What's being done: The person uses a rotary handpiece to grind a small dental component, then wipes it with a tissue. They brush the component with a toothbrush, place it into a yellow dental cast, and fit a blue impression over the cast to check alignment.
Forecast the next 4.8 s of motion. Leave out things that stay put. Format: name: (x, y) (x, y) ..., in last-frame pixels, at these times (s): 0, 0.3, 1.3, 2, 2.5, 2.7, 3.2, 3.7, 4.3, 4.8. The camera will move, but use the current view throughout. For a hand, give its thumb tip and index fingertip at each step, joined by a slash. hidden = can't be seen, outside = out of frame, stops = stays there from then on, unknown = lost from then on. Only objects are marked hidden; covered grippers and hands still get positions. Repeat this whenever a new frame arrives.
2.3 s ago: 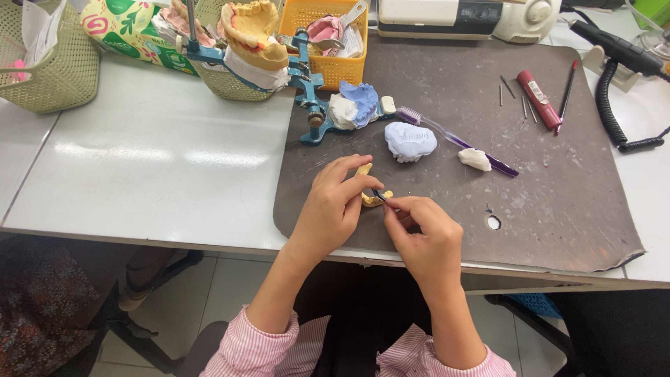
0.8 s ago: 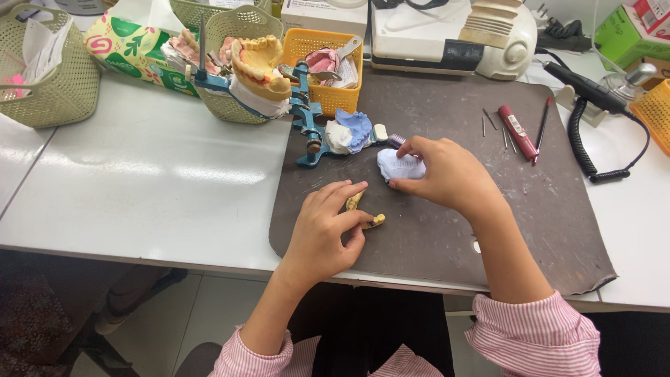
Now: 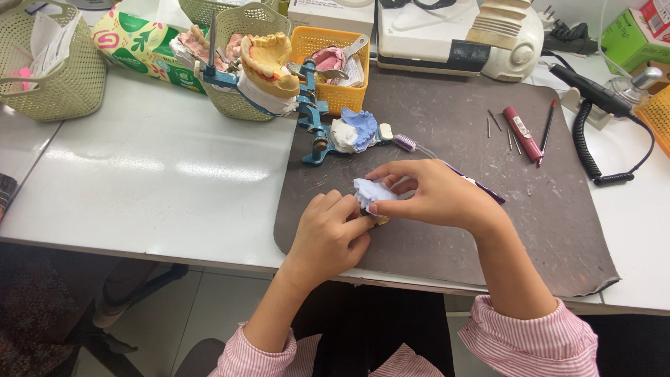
pale blue upper dental cast: (374, 195) (372, 196) (390, 170) (397, 172) stops
small yellow lower dental cast: (377, 219) (373, 217) (364, 205) stops
left hand: (364, 232)/(374, 222) (364, 230)/(375, 222) (359, 228)/(372, 214) (369, 225)/(374, 217) (373, 224)/(374, 218) (373, 224)/(374, 218) (373, 224)/(372, 219) (373, 224)/(372, 218) (372, 223)/(376, 214) (377, 227)/(376, 223)
right hand: (377, 211)/(371, 179) (370, 212)/(368, 182) (393, 184)/(392, 158) (400, 187)/(402, 159) stops

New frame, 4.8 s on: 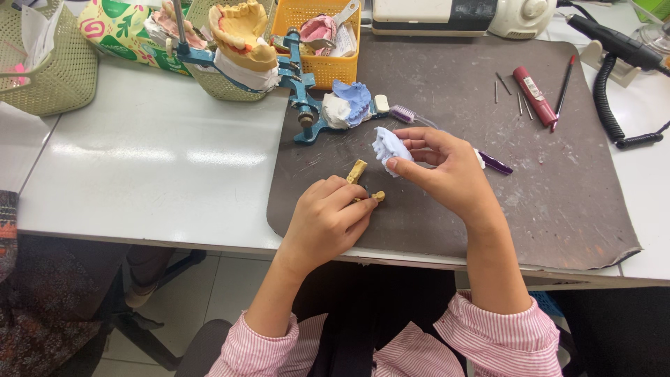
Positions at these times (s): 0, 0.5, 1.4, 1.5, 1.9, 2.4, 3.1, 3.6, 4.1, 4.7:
pale blue upper dental cast: (392, 149) (391, 149) (364, 172) (364, 175) (364, 175) (366, 177) (357, 179) (357, 168) (371, 173) (364, 170)
small yellow lower dental cast: (361, 183) (361, 183) (346, 194) (343, 194) (343, 194) (343, 194) (357, 200) (350, 193) (350, 180) (346, 176)
left hand: (372, 208)/(371, 204) (366, 212)/(375, 201) (347, 224)/(356, 209) (338, 218)/(344, 208) (337, 218)/(343, 208) (349, 207)/(317, 161) (348, 199)/(329, 157) (328, 169)/(353, 146) (337, 174)/(354, 152) (337, 176)/(348, 148)
right hand: (391, 166)/(396, 134) (392, 165)/(396, 135) (351, 191)/(370, 159) (349, 192)/(370, 158) (348, 194)/(369, 157) (350, 196)/(368, 159) (355, 203)/(351, 160) (365, 202)/(358, 144) (380, 202)/(365, 145) (381, 199)/(358, 150)

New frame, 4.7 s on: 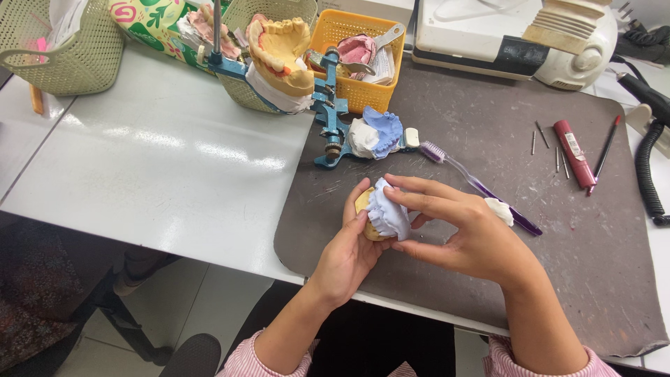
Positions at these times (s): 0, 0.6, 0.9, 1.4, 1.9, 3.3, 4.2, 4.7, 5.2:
pale blue upper dental cast: (387, 210) (369, 206) (387, 216) (447, 202) (425, 169) (418, 164) (426, 168) (418, 156) (416, 155)
small yellow lower dental cast: (367, 215) (364, 230) (386, 243) (439, 230) (428, 194) (431, 191) (439, 198) (431, 189) (426, 190)
small dark blue articulating paper strip: hidden hidden hidden (390, 229) (390, 229) (456, 164) (454, 163) (442, 183) (433, 186)
left hand: (357, 211)/(372, 180) (343, 193)/(376, 187) (356, 202)/(404, 201) (414, 231)/(445, 161) (408, 203)/(416, 142) (404, 195)/(418, 181) (417, 204)/(445, 187) (407, 191)/(435, 170) (407, 191)/(434, 169)
right hand: (403, 248)/(387, 192) (376, 252)/(368, 195) (386, 246)/(392, 191) (434, 240)/(449, 176) (434, 209)/(458, 150) (466, 180)/(463, 156) (462, 185)/(464, 158) (458, 196)/(460, 181) (445, 196)/(448, 180)

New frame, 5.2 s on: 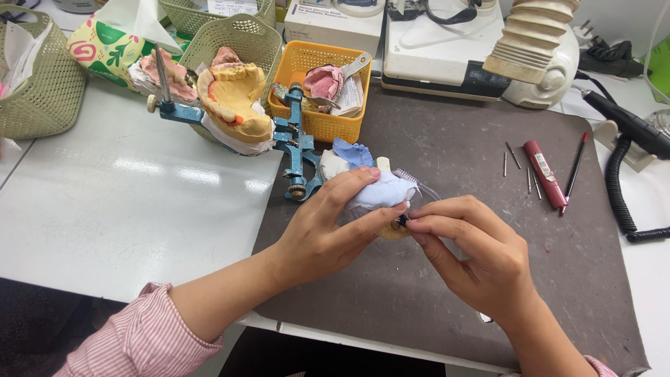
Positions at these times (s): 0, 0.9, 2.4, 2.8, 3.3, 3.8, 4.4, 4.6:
pale blue upper dental cast: (383, 193) (387, 200) (391, 212) (386, 221) (395, 208) (383, 200) (387, 209) (390, 216)
small yellow lower dental cast: (394, 229) (393, 233) (389, 235) (392, 245) (398, 237) (379, 227) (371, 227) (370, 223)
small dark blue articulating paper strip: (403, 221) hidden (404, 235) (415, 245) (423, 244) (393, 238) (380, 241) (376, 245)
left hand: (378, 227)/(399, 209) (385, 232)/(399, 220) (377, 241)/(389, 210) (386, 247)/(381, 204) (390, 243)/(369, 182) (383, 242)/(375, 169) (360, 216)/(389, 192) (359, 209)/(392, 186)
right hand: (413, 234)/(414, 221) (406, 239)/(412, 226) (403, 256)/(419, 217) (393, 257)/(395, 210) (402, 243)/(416, 203) (383, 238)/(393, 200) (393, 247)/(393, 194) (393, 250)/(394, 185)

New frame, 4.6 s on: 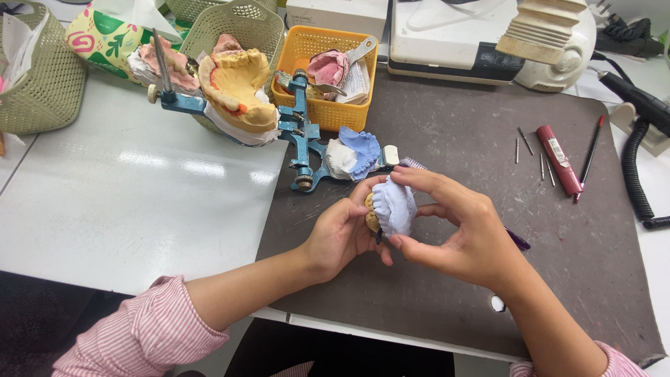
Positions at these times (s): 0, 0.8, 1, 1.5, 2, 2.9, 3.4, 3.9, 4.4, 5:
pale blue upper dental cast: (394, 207) (395, 207) (392, 208) (386, 212) (385, 197) (381, 195) (415, 203) (418, 224) (410, 234) (387, 206)
small yellow lower dental cast: (373, 215) (372, 216) (369, 217) (366, 221) (366, 216) (395, 225) (416, 232) (412, 249) (410, 260) (380, 232)
small dark blue articulating paper strip: (379, 237) (383, 237) (379, 237) (376, 240) (379, 229) (415, 235) (441, 238) (434, 255) (424, 264) (394, 231)
left hand: (362, 201)/(395, 177) (364, 197)/(397, 179) (363, 194)/(395, 179) (363, 185)/(394, 182) (363, 186)/(387, 165) (356, 183)/(377, 156) (397, 250)/(376, 149) (393, 253)/(402, 192) (395, 269)/(405, 202) (383, 236)/(386, 186)
right hand: (397, 242)/(397, 175) (399, 243)/(392, 182) (396, 246)/(387, 187) (393, 250)/(378, 194) (395, 237)/(388, 185) (378, 233)/(377, 182) (407, 238)/(418, 186) (404, 263)/(414, 201) (409, 267)/(412, 217) (395, 252)/(407, 230)

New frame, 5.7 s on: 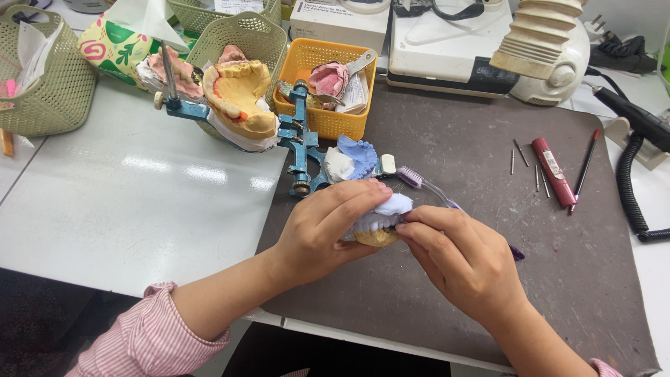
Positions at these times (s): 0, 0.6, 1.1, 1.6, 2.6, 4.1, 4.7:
small yellow lower dental cast: (377, 238) (380, 237) (387, 237) (385, 232) (383, 246) (391, 242) (391, 237)
small dark blue articulating paper strip: (401, 222) (403, 224) (436, 207) (419, 227) hidden hidden hidden
left hand: (385, 242)/(385, 194) (384, 246)/(380, 197) (387, 247)/(398, 203) (393, 247)/(385, 198) (396, 260)/(391, 195) (393, 254)/(387, 192) (392, 248)/(381, 188)
right hand: (403, 240)/(408, 228) (412, 232)/(421, 220) (442, 205)/(437, 190) (425, 219)/(417, 194) (404, 250)/(403, 230) (416, 247)/(413, 232) (407, 261)/(407, 230)

